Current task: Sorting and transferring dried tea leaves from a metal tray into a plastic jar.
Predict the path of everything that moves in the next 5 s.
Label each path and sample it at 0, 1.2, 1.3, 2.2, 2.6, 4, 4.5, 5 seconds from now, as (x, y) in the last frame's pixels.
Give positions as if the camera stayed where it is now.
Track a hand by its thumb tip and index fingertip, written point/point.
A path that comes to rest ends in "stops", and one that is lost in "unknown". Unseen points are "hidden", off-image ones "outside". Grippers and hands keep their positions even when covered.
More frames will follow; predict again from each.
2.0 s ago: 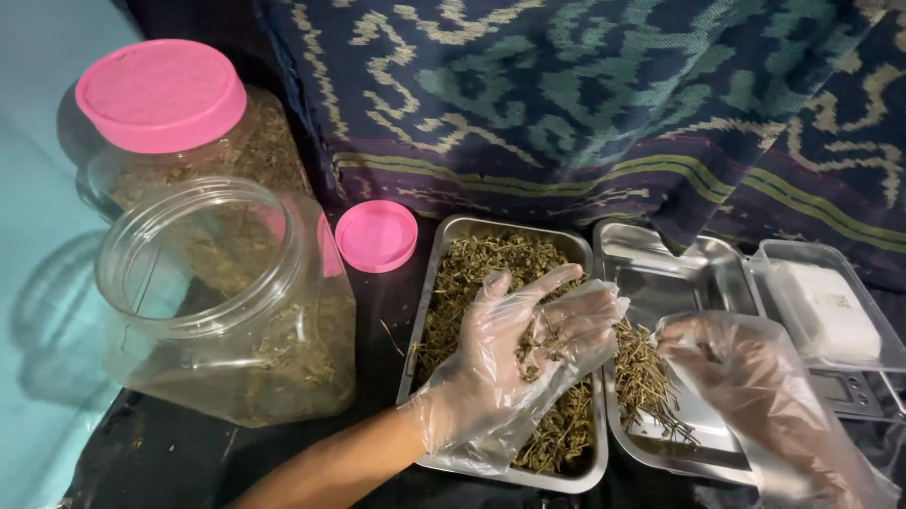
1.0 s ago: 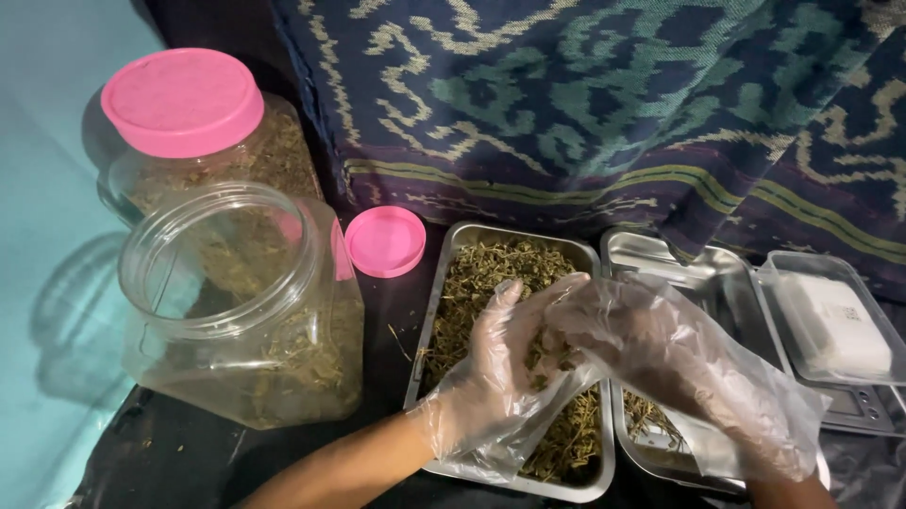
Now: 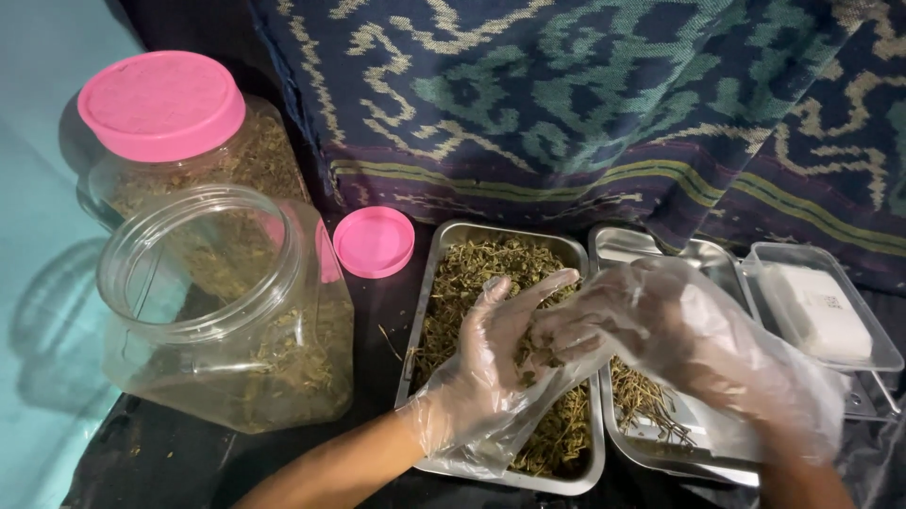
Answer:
right hand: (603, 322)/(604, 317) (584, 359)/(552, 342) (579, 355)/(554, 338) (589, 363)/(545, 358) (602, 372)/(540, 359) (618, 349)/(540, 370) (596, 326)/(565, 316) (548, 351)/(547, 334)

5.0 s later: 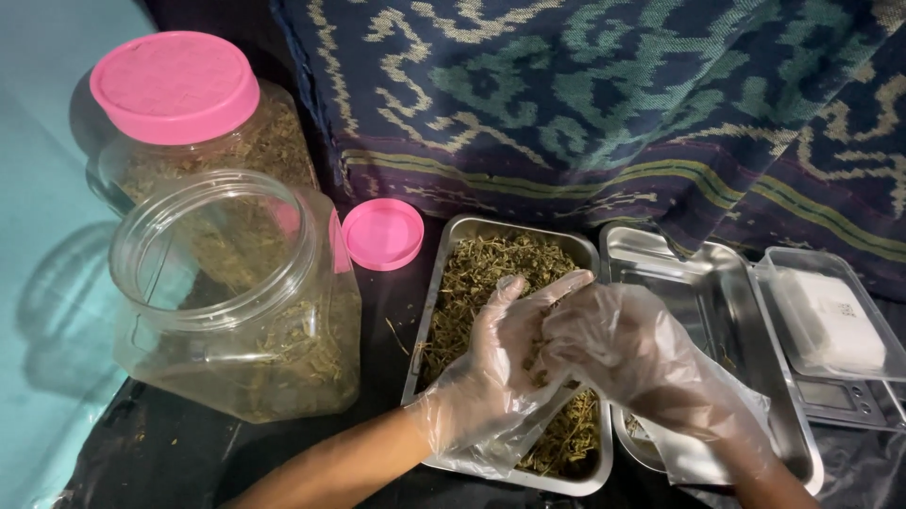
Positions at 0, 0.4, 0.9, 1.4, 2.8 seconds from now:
left hand: (521, 285)/(575, 282) (519, 272)/(596, 272) (524, 269)/(597, 278) (526, 270)/(602, 282) (528, 274)/(612, 286)
right hand: (558, 348)/(557, 331) (694, 330)/(670, 292) (677, 359)/(662, 349) (669, 338)/(666, 319) (637, 319)/(620, 319)

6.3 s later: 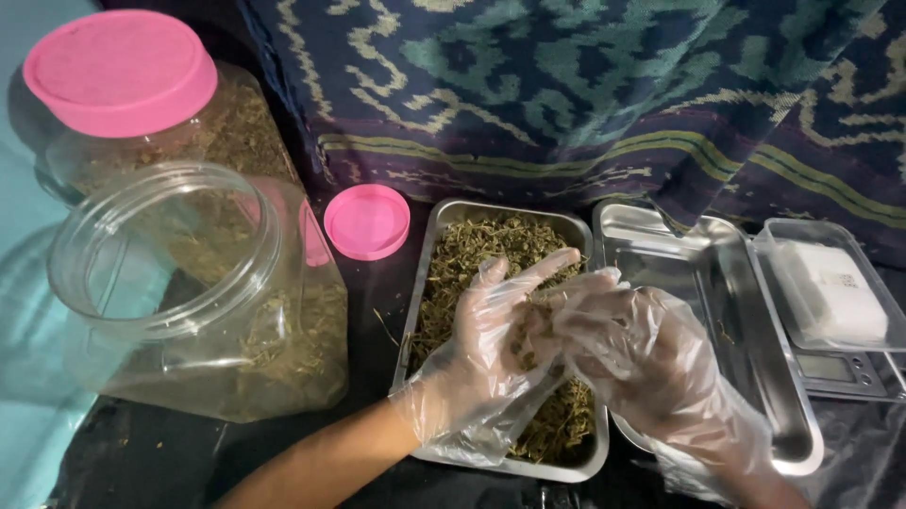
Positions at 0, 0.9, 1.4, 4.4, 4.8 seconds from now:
right hand: (587, 329)/(566, 318) (573, 378)/(567, 346) (574, 333)/(558, 313) (570, 359)/(600, 343) (563, 320)/(561, 333)

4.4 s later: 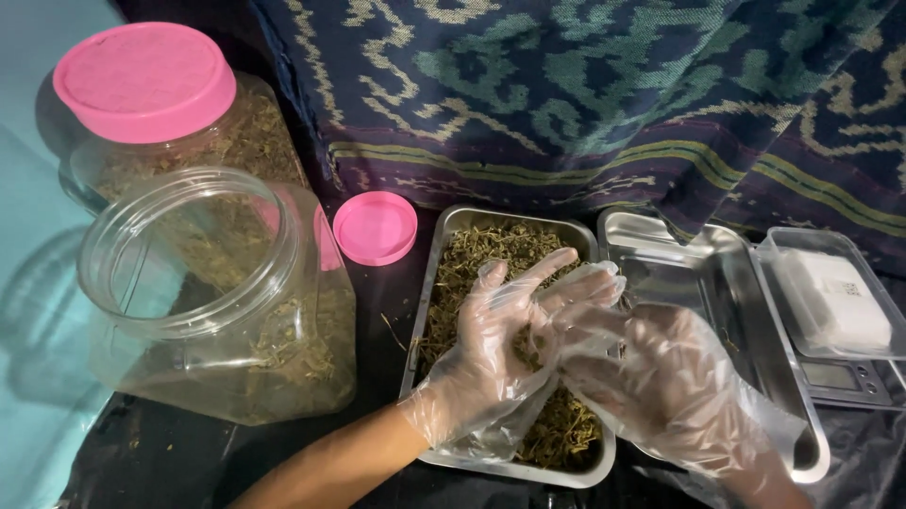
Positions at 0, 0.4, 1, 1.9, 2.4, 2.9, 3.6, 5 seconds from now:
small handful of dried tea leaves: (528, 346) (531, 349) (525, 346) (527, 358) (528, 361) (529, 362) (526, 361) (422, 320)
left hand: (502, 258)/(577, 252) (510, 260)/(585, 253) (502, 259)/(578, 250) (512, 265)/(588, 260) (513, 264)/(589, 262) (513, 261)/(591, 259) (508, 258)/(582, 256) (332, 199)/(434, 149)
right hand: (571, 359)/(601, 340) (565, 321)/(563, 331) (573, 394)/(617, 321) (558, 375)/(549, 330) (582, 399)/(600, 300) (612, 305)/(564, 285) (577, 403)/(564, 312) (601, 363)/(609, 281)

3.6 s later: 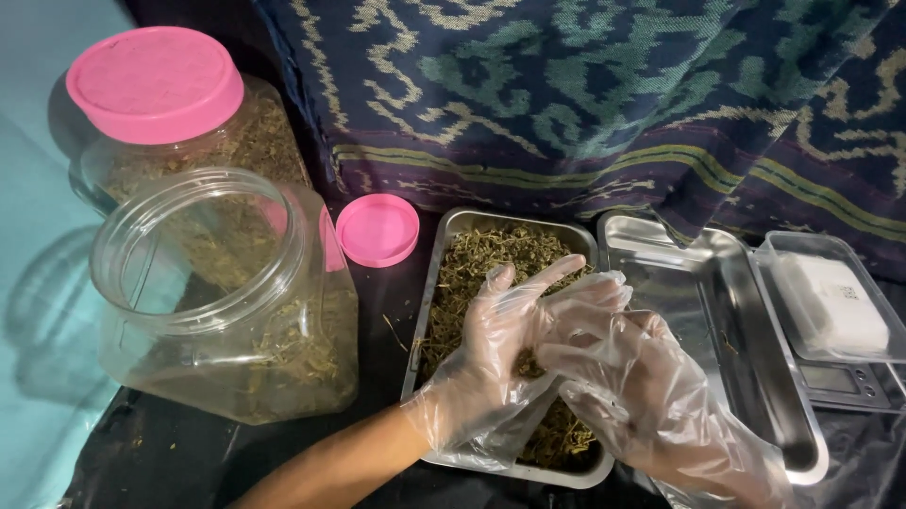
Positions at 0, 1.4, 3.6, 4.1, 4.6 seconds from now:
small handful of dried tea leaves: (528, 363) (426, 320) hidden hidden hidden
left hand: (510, 261)/(583, 259) (339, 201)/(439, 153) (151, 143)/(181, 51) (184, 116)/(166, 2) (125, 131)/(216, 97)
right hand: (579, 405)/(565, 315) (602, 364)/(609, 283) (544, 470)/(539, 305) (530, 467)/(530, 315) (530, 460)/(522, 318)

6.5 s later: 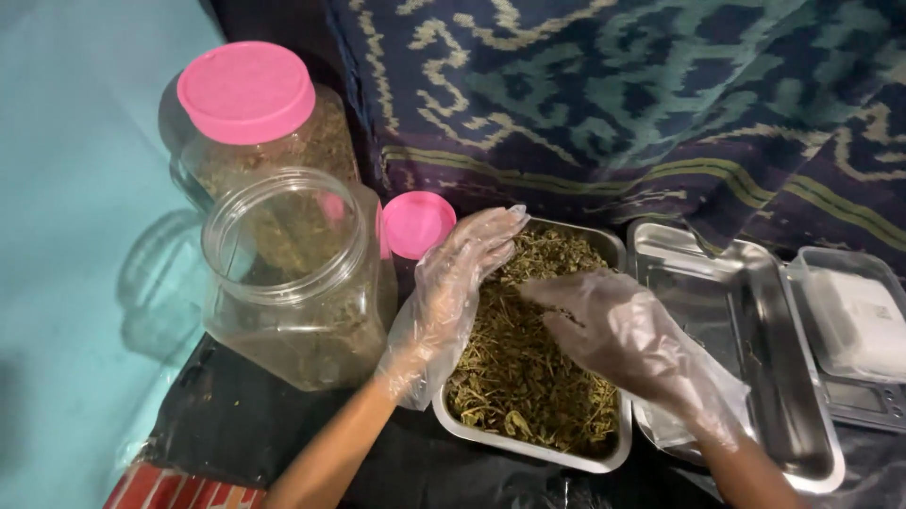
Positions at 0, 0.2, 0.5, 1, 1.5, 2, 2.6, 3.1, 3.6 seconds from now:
clump of dried tea leaves and stems: hidden hidden hidden hidden hidden (580, 302) (546, 332) (540, 338) (537, 342)
left hand: (478, 242)/(505, 219) (463, 241)/(493, 216) (451, 245)/(485, 213) (453, 242)/(487, 223) (446, 249)/(486, 223) (493, 262)/(541, 253) (551, 297)/(583, 299) (536, 290)/(576, 311) (530, 284)/(576, 291)
right hand: (557, 315)/(543, 263) (559, 292)/(517, 293) (547, 302)/(547, 287) (571, 283)/(534, 297) (599, 254)/(534, 284) (701, 236)/(596, 258) (645, 306)/(556, 316) (674, 281)/(556, 296) (718, 288)/(614, 313)

